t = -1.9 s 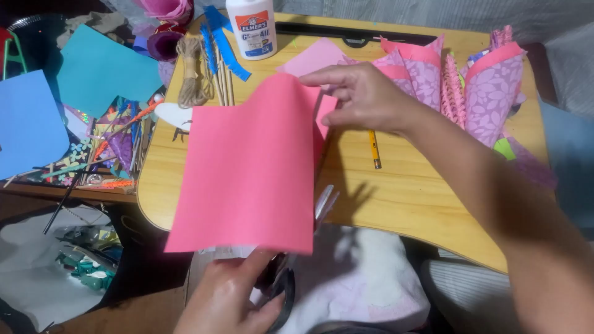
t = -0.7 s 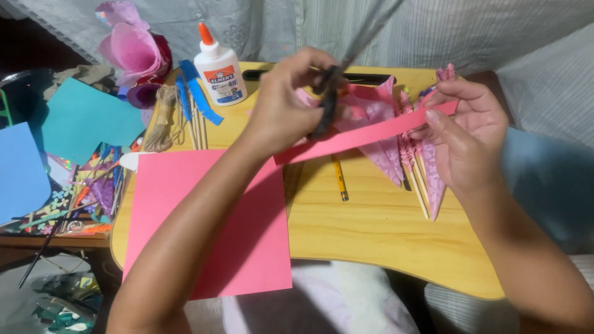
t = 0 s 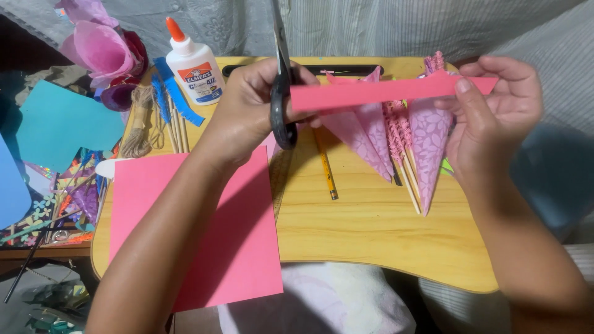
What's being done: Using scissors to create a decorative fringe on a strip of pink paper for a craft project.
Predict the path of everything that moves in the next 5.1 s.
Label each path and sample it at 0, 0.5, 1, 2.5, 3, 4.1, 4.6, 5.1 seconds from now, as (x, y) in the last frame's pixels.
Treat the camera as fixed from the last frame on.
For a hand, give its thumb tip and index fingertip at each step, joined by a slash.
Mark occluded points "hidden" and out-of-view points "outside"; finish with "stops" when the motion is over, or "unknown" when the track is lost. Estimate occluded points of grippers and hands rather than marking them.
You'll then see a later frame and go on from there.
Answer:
black-handled scissors: (283, 79) (285, 104) (311, 141) (319, 87) (367, 101) (327, 112) (332, 115) (374, 150)
pink paper strip: (392, 91) (330, 160) (352, 156) (407, 121) (478, 170) (406, 180) (419, 156) (468, 136)
left hand: (320, 104)/(316, 87) (317, 128)/(307, 110) (322, 181)/(320, 151) (334, 131)/(332, 101) (382, 145)/(376, 114) (349, 144)/(344, 118) (358, 141)/(346, 119) (374, 184)/(352, 174)
right hand: (460, 80)/(484, 65) (381, 131)/(380, 130) (373, 145)/(374, 131) (415, 123)/(397, 123) (390, 131)/(383, 129) (355, 154)/(362, 130) (363, 149)/(365, 146) (414, 122)/(414, 118)

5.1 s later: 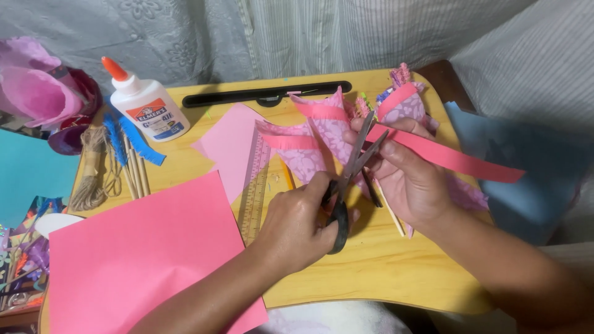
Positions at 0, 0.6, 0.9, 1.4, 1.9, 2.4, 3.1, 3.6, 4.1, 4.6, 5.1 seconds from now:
pink paper strip: (444, 156) (435, 160) (428, 158) (427, 159) (427, 158) (425, 156) stops
left hand: (353, 214)/(328, 204) (354, 212)/(325, 207) (351, 211)/(324, 207) (351, 214)/(325, 207) (352, 212)/(325, 209) (349, 211)/(324, 208) (348, 210)/(328, 206) (346, 213)/(324, 210) stops
right hand: (386, 146)/(385, 141) (371, 155)/(376, 153) stops

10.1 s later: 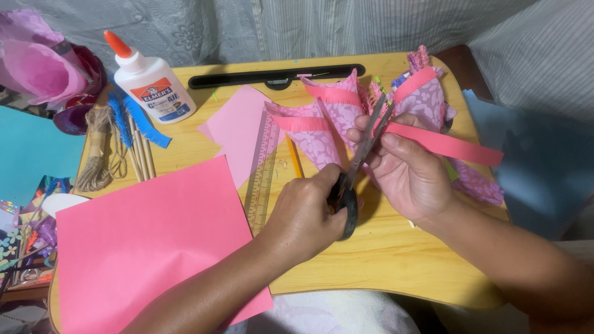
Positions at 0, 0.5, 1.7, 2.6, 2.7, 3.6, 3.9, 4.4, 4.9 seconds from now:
right hand: (385, 141)/(388, 135) (385, 140)/(386, 133) (382, 140)/(381, 133) (383, 141)/(385, 135) (382, 141)/(385, 135) (382, 140)/(385, 134) (382, 141)/(379, 129) (381, 139)/(374, 129) (381, 140)/(378, 131)

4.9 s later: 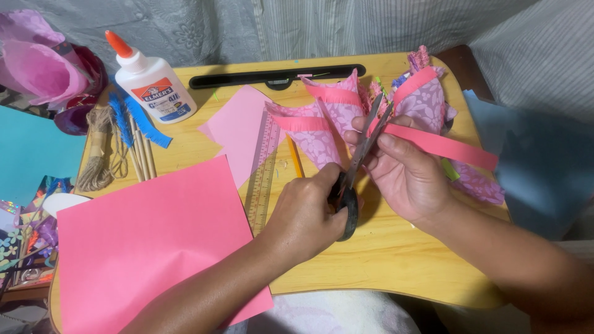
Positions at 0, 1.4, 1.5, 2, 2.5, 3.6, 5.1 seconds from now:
right hand: (381, 140)/(378, 132) (380, 139)/(374, 131) (379, 140)/(383, 137) (379, 140)/(373, 131) (382, 140)/(383, 134) (379, 138)/(375, 129) (378, 138)/(368, 122)

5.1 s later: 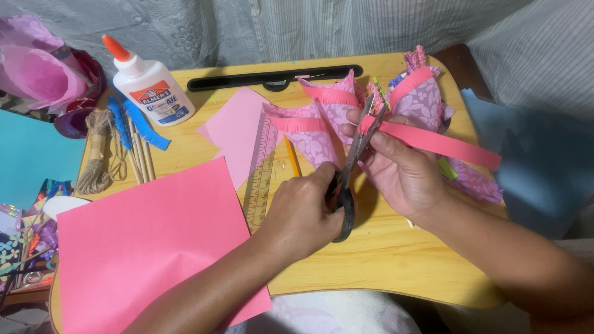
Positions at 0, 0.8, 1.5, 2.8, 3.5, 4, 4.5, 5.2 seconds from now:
pink paper strip: (432, 141) (430, 142) (429, 141) (420, 138) (422, 139) (423, 139) (413, 135) (416, 136)

